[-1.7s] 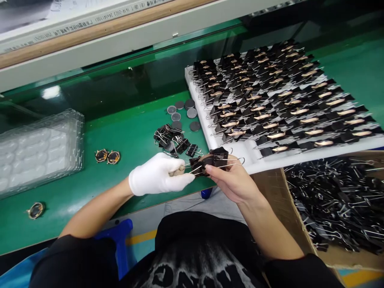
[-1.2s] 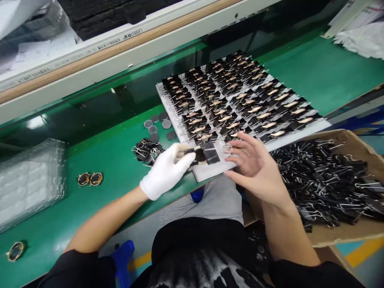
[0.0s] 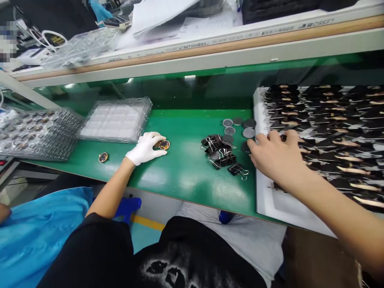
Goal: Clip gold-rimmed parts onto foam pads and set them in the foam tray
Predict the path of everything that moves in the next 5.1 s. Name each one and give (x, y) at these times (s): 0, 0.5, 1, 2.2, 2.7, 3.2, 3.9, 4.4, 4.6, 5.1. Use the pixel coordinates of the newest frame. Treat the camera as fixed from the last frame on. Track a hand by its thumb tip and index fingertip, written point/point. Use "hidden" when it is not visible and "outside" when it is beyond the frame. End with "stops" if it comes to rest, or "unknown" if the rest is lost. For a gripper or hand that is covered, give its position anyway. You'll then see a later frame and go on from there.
gold-rimmed round part: (164, 145) (187, 151) (224, 158) (249, 167) (283, 199) (277, 196) (274, 196) (294, 184) (288, 193) (300, 196)
round gray pad: (246, 146) (245, 143) (245, 158) (248, 167) (277, 201) (268, 197) (267, 197) (288, 184) (284, 193) (296, 198)
black binder clip: hidden hidden hidden hidden hidden (243, 157) (249, 182) (263, 188) (264, 190) (323, 189)
left hand: (165, 152)/(165, 139) (189, 160)/(189, 142) (226, 163)/(221, 148) (246, 176)/(261, 160) (238, 160)/(238, 155) (247, 155)/(238, 160) (242, 194)/(219, 180) (252, 192)/(227, 186) (255, 199)/(229, 191) (235, 152)/(217, 148)
right hand: (259, 148)/(255, 150) (245, 147)/(246, 146) (247, 156)/(243, 155) (246, 167)/(245, 155) (278, 199)/(271, 186) (269, 196)/(265, 185) (266, 199)/(258, 192) (289, 183)/(282, 170) (280, 192)/(271, 181) (305, 198)/(294, 191)

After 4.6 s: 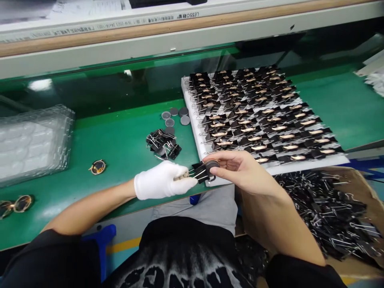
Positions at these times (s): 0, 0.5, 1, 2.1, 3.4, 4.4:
gold-rimmed round part: (211, 169) (216, 169) (194, 168) (209, 159) (210, 176) (227, 166)
round gray pad: (212, 168) (217, 170) (195, 169) (210, 159) (210, 174) hidden
black binder clip: (200, 171) (227, 157) (206, 159) (222, 152) (224, 175) (237, 165)
black binder clip: hidden (170, 145) (186, 155) (194, 168) (197, 177) (216, 166)
left hand: (196, 182)/(176, 185) (175, 145)/(160, 146) (172, 144)/(167, 157) (187, 181)/(166, 180) (196, 168)/(186, 189) (218, 174)/(204, 166)
right hand: (207, 170)/(202, 162) (219, 169)/(215, 165) (195, 172)/(194, 160) (206, 158)/(210, 150) (209, 182)/(215, 163) (242, 178)/(244, 168)

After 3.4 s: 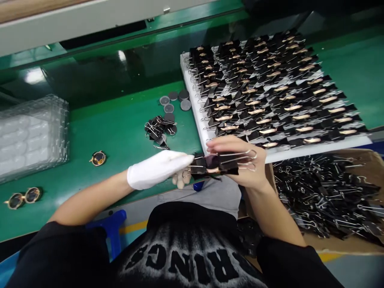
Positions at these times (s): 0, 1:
gold-rimmed round part: (212, 164) (231, 152)
black binder clip: (227, 162) (242, 151)
black binder clip: (199, 166) (219, 154)
left hand: (197, 156)/(188, 178) (221, 161)/(206, 154)
right hand: (211, 171)/(218, 150) (247, 165)/(249, 155)

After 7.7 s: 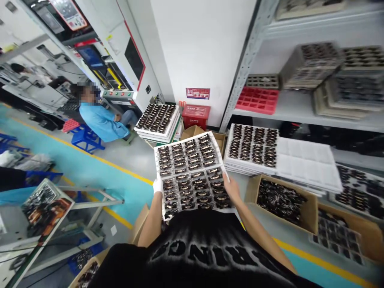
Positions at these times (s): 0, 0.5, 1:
white foam tray of clipped parts: (191, 176) (168, 138) (151, 111)
right hand: (221, 176)/(223, 180) (190, 130)/(192, 136) (166, 117)/(167, 121)

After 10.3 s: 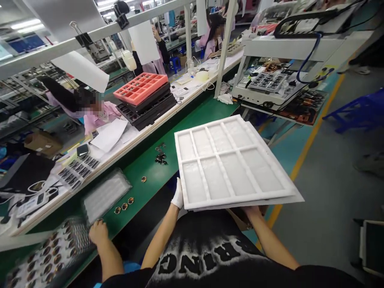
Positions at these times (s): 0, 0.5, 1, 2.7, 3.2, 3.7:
empty white foam tray: (228, 158) (208, 141) (210, 120) (182, 137) (188, 135) (188, 134)
stack of empty white foam trays: (235, 166) (214, 149) (214, 127) (218, 109) (221, 106) (221, 106)
left hand: (179, 178)/(192, 177) (179, 158)/(181, 159) unknown

